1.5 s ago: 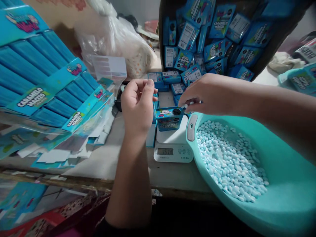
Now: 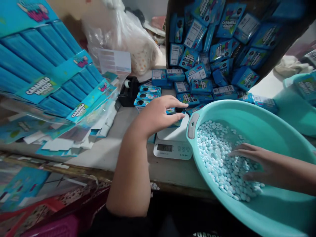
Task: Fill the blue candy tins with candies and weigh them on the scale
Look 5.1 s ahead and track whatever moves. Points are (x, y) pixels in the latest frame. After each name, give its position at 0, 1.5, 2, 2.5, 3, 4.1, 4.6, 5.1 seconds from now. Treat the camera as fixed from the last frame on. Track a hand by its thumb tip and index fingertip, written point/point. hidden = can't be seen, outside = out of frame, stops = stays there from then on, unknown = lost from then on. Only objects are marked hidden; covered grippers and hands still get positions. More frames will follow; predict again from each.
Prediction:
blue candy tin: (175, 116) (175, 114) (172, 112) (142, 115) stops
blue candy tin: hidden hidden hidden hidden hidden (188, 101) (203, 102) (233, 103)
left hand: (184, 115)/(190, 107) (182, 120)/(181, 104) (177, 114)/(169, 78) (132, 104)/(130, 107) (154, 106)/(126, 96) (192, 103)/(188, 96) unknown
right hand: (239, 174)/(227, 157) (235, 165)/(229, 154) (233, 163)/(228, 155) unknown

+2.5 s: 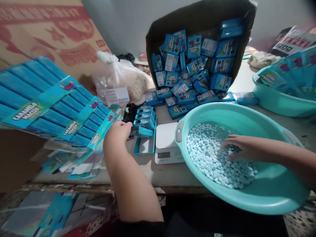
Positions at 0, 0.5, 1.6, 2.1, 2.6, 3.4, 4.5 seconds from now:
blue candy tin: hidden hidden (177, 111) (184, 110) (197, 109) (203, 115) (205, 118)
left hand: (132, 125)/(131, 128) (148, 123)/(127, 120) (180, 112)/(176, 108) unknown

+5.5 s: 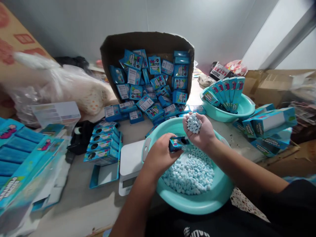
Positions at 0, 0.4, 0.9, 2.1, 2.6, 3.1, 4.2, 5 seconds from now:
blue candy tin: (178, 144) (179, 145) (178, 144) (166, 133) (170, 135) (167, 131) (185, 148) (184, 147)
handful of pale blue candies: (194, 123) (192, 128) (194, 126) hidden hidden (180, 157) (201, 134) (197, 136)
left hand: (182, 151)/(178, 139) (183, 153)/(179, 143) (183, 152)/(177, 141) (173, 137)/(164, 125) (173, 140)/(167, 128) (172, 136)/(164, 126) (188, 157)/(186, 144) (186, 156)/(185, 143)
right hand: (194, 115)/(192, 113) (194, 116)/(193, 119) (198, 112)/(192, 119) (165, 162)/(164, 157) (172, 168)/(169, 178) (180, 143)/(174, 144) (205, 121)/(201, 124) (203, 122)/(194, 127)

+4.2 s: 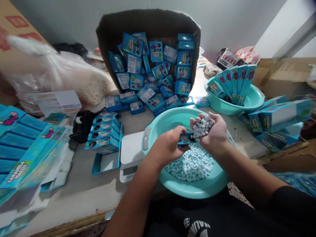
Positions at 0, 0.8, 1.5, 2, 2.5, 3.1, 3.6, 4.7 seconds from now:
blue candy tin: (185, 140) (184, 139) (186, 136) (178, 133) (174, 128) (171, 125) (167, 119) (172, 123)
left hand: (188, 148)/(186, 136) (186, 147)/(185, 135) (186, 143)/(183, 131) (179, 138)/(179, 128) (175, 133)/(170, 123) (174, 129)/(168, 120) (170, 124)/(162, 114) (173, 128)/(168, 119)
right hand: (208, 113)/(203, 116) (205, 113)/(196, 118) (197, 117)/(190, 112) (184, 129)/(180, 128) (192, 138)/(199, 135) (165, 158)/(167, 158) (167, 149)/(163, 143) unknown

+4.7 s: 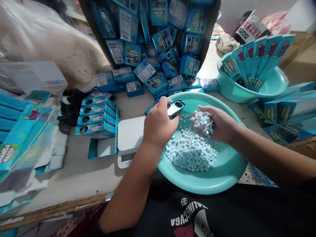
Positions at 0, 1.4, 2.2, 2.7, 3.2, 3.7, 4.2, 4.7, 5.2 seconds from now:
blue candy tin: (175, 109) (191, 124) (181, 119) (183, 117) (180, 116) (111, 123) (126, 122) stops
blue candy tin: hidden hidden hidden hidden hidden hidden hidden (164, 67) (171, 123)
left hand: (176, 115)/(171, 104) (191, 133)/(191, 120) (180, 122)/(180, 111) (180, 122)/(181, 111) (183, 120)/(179, 108) (122, 124)/(92, 102) (111, 128)/(100, 112) (129, 137)/(109, 117) (181, 121)/(178, 113)

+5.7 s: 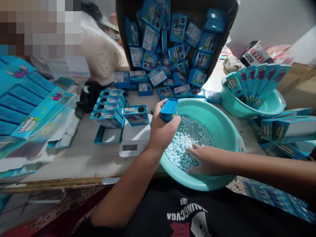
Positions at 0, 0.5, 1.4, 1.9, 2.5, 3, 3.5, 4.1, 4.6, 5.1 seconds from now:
blue candy tin: (168, 111) (160, 110) (179, 112) (177, 111) (193, 120) (188, 130) (187, 124) (184, 123) (184, 122) (184, 121)
handful of pale blue candies: hidden hidden hidden hidden (211, 108) (212, 91) (210, 99) (204, 104) (203, 106) (206, 107)
left hand: (179, 117)/(169, 102) (172, 113)/(158, 99) (180, 119)/(174, 94) (186, 117)/(177, 95) (197, 125)/(187, 106) (187, 139)/(189, 124) (187, 134)/(190, 114) (186, 131)/(189, 114) (186, 131)/(190, 115) (184, 130)/(188, 113)
right hand: (189, 172)/(185, 154) (169, 140)/(167, 138) (163, 146)/(161, 146) unknown

